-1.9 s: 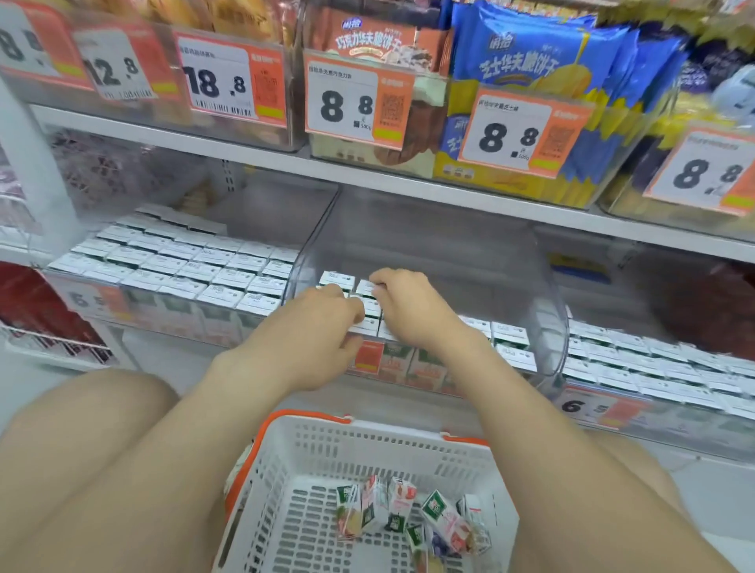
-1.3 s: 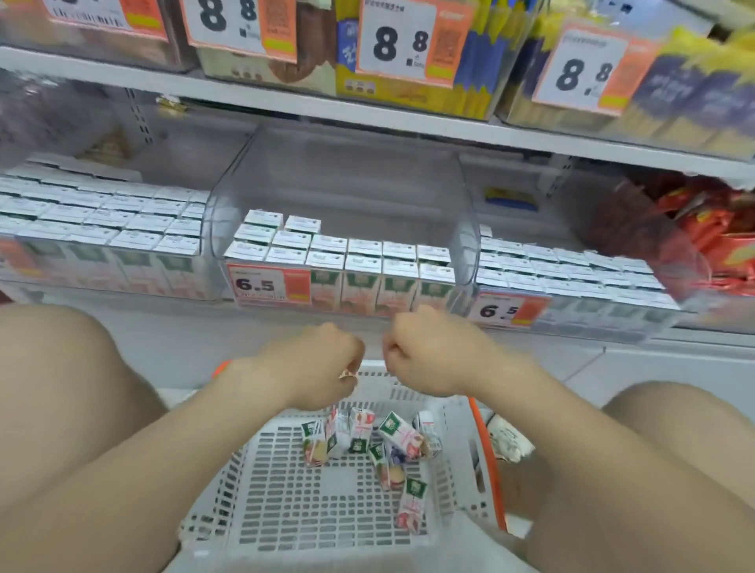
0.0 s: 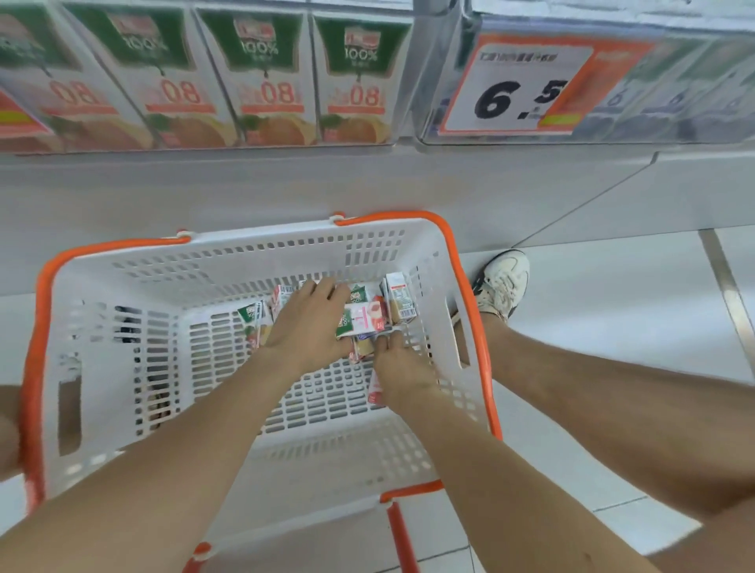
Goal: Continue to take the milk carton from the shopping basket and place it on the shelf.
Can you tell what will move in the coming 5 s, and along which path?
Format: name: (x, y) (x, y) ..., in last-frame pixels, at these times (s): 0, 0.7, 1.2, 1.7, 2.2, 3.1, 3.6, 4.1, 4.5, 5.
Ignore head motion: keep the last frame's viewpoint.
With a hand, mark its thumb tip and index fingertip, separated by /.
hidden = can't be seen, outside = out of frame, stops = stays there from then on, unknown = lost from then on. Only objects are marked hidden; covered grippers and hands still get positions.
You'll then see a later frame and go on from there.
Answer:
pink peach juice carton: (361, 318) (272, 289) outside hidden hidden hidden hidden outside hidden hidden
pink peach juice carton: (379, 385) (339, 337) (164, 81) outside hidden outside outside outside outside hidden
left hand: (349, 340)/(343, 299) (297, 291)/(247, 267) unknown
right hand: (392, 386)/(389, 343) (326, 349)/(343, 299) (122, 68)/outside unknown

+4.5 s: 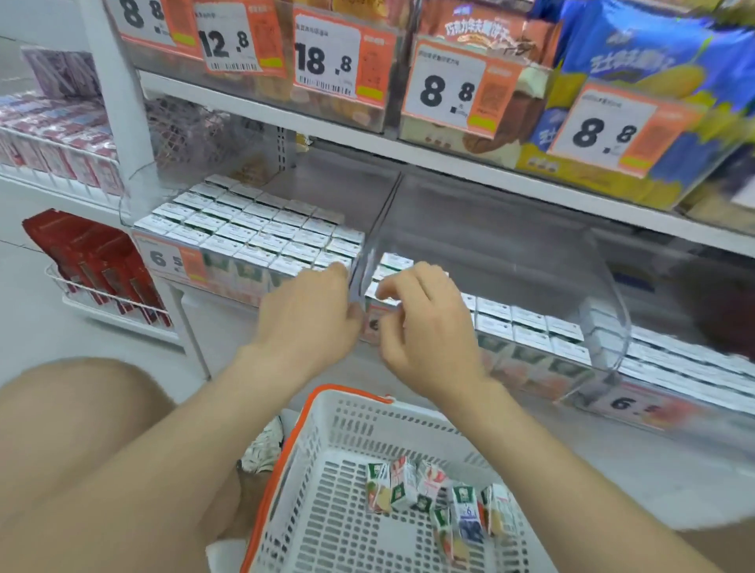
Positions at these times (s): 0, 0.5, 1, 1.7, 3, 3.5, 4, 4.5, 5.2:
pink peach juice carton: (403, 483) (403, 483) (409, 474) (409, 474) (596, 298) (581, 309) (601, 299) (481, 286) (345, 200)
blue grape juice carton: (467, 513) (467, 513) (463, 498) (450, 494) (720, 315) (636, 316) (639, 318) stops
left hand: (357, 302)/(341, 296) (400, 478)/(397, 470) (385, 502)/(423, 493) (414, 483)/(409, 456) (625, 300)/(627, 277) (586, 313)/(607, 283) (610, 330)/(608, 299) (481, 310)/(482, 271) (341, 279)/(322, 262)
right hand: (402, 310)/(389, 298) (484, 480)/(469, 475) (481, 531)/(478, 496) (443, 516)/(452, 477) (708, 322)/(723, 296) (648, 322)/(631, 308) (583, 310)/(595, 305) (500, 291)/(505, 271) (358, 212)/(353, 195)

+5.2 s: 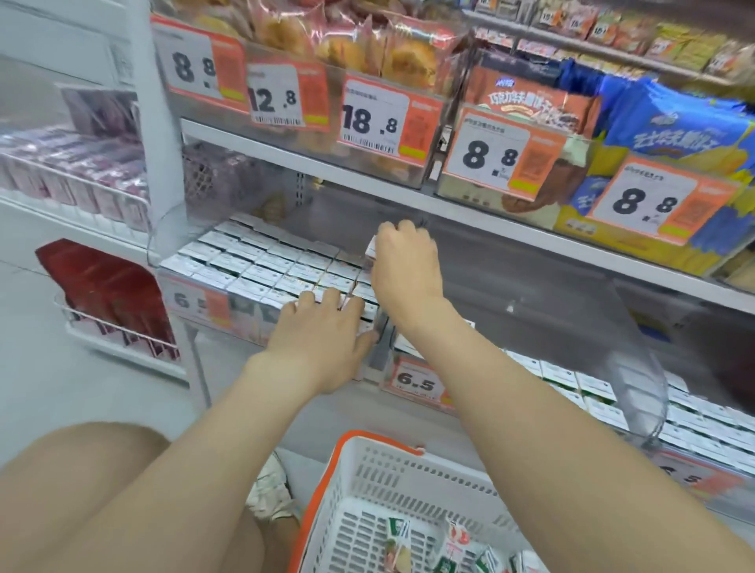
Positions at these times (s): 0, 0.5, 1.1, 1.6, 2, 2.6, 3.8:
pink peach juice carton: (375, 249) (373, 268) (388, 276) hidden hidden hidden hidden
orange juice carton: (398, 545) (398, 545) (398, 545) (392, 549) (389, 557) outside (514, 367)
pink peach juice carton: (452, 548) (452, 548) (452, 548) (452, 548) (436, 567) (444, 537) (567, 361)
left hand: (372, 331)/(351, 311) (373, 350)/(351, 322) (419, 525)/(406, 503) (400, 557)/(397, 537) (400, 569)/(395, 520) outside/(407, 566) (575, 342)/(540, 350)
right hand: (390, 262)/(385, 245) (377, 283)/(378, 284) (454, 519)/(452, 525) outside/(475, 533) outside/(448, 525) (463, 544)/(466, 523) (583, 391)/(581, 343)

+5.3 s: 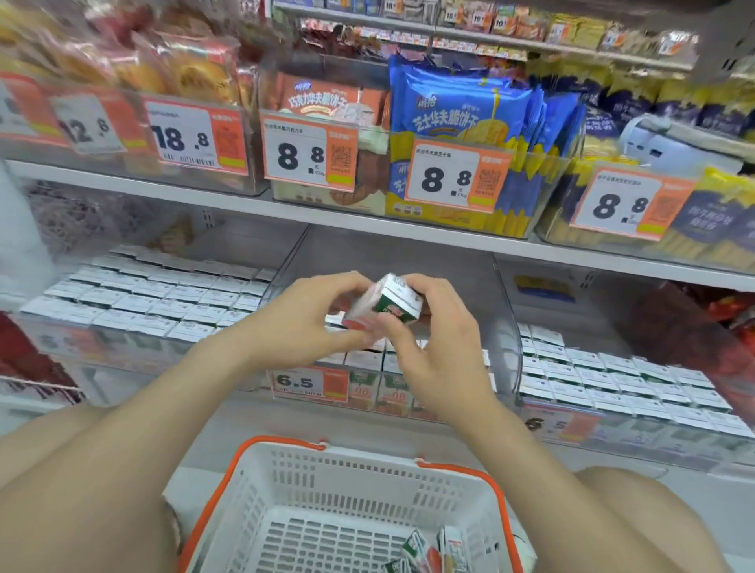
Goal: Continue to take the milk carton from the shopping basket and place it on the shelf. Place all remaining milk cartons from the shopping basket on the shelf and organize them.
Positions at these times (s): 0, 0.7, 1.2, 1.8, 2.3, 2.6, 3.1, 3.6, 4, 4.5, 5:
pink peach juice carton: (385, 304) (135, 242) (143, 231) (151, 242) (151, 242) hidden hidden hidden hidden hidden hidden
orange juice carton: (398, 567) (398, 567) (398, 567) (398, 567) (398, 567) (398, 567) (401, 564) outside (374, 567) (363, 540) (393, 384)
orange juice carton: (453, 549) hidden hidden hidden hidden hidden (454, 563) (424, 567) (413, 542) (408, 515) (460, 391)
left hand: (378, 336)/(389, 303) (166, 306)/(143, 271) (168, 314)/(116, 273) (183, 347)/(162, 319) (326, 553)/(322, 540) outside/(369, 566) outside outside/(373, 569) outside/(371, 546) (380, 483)/(367, 504) (381, 355)/(381, 358)
right hand: (383, 312)/(396, 286) (145, 257)/(141, 227) (147, 229)/(148, 220) (172, 290)/(162, 293) (386, 511)/(390, 525) (438, 560)/(442, 563) outside/(442, 522) (423, 562)/(429, 530) (405, 547)/(414, 518) (397, 485)/(425, 496) (456, 347)/(459, 372)

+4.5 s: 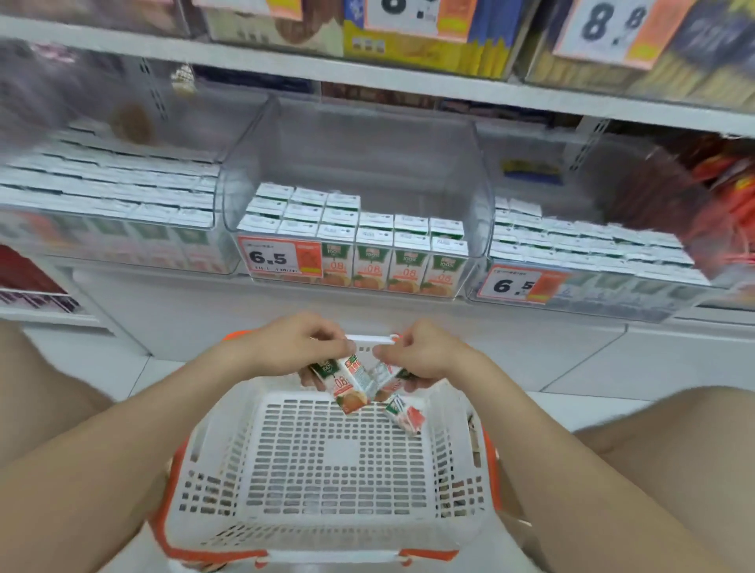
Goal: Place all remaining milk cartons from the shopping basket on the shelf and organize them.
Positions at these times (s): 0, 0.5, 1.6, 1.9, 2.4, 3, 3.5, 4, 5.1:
orange juice carton: (340, 383) (356, 240) (345, 192) (331, 190) (398, 174) (407, 210) stops
orange juice carton: (385, 371) (424, 244) (398, 169) (373, 207) stops
pink peach juice carton: (405, 413) (405, 413) (405, 413) (405, 413) (405, 413) (405, 413) (405, 413) (402, 416) (355, 343)
left hand: (357, 343)/(347, 362) (345, 214)/(347, 220) (341, 201)/(336, 177) (319, 190)/(322, 169) (378, 220)/(368, 177) (374, 258)/(381, 233) (375, 385)/(377, 369) (341, 411)/(341, 416) (340, 322)/(341, 321)
right hand: (375, 349)/(401, 356) (419, 199)/(425, 228) (404, 172)/(407, 160) (385, 207)/(383, 211) (404, 174)/(405, 150) (427, 218)/(408, 194) (416, 379)/(417, 383) (413, 414)/(414, 410) (358, 336)/(331, 327)

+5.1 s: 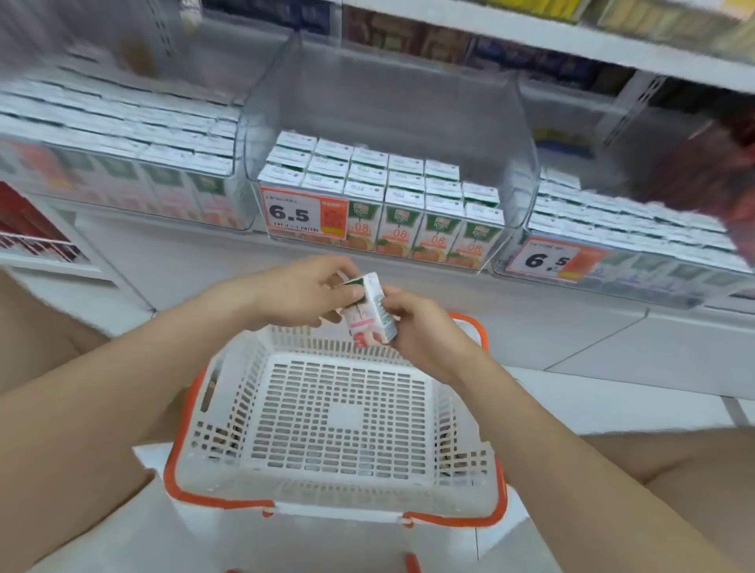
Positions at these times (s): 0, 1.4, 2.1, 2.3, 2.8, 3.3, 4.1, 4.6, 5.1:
pink peach juice carton: (369, 311) (105, 51) hidden hidden hidden hidden hidden hidden hidden
left hand: (365, 287)/(364, 287) (117, 117)/(95, 93) (114, 123)/(98, 118) (142, 123)/(138, 101) (341, 212)/(341, 196) (362, 201)/(362, 192) (387, 203)/(400, 181) (552, 249)/(549, 232) (561, 222)/(534, 215)
right hand: (381, 303)/(352, 293) (124, 63)/(113, 36) (125, 83)/(133, 78) (161, 108)/(153, 96) (371, 204)/(366, 191) (418, 237)/(407, 210) (446, 185)/(434, 173) (634, 271)/(627, 238) (639, 249)/(636, 235)

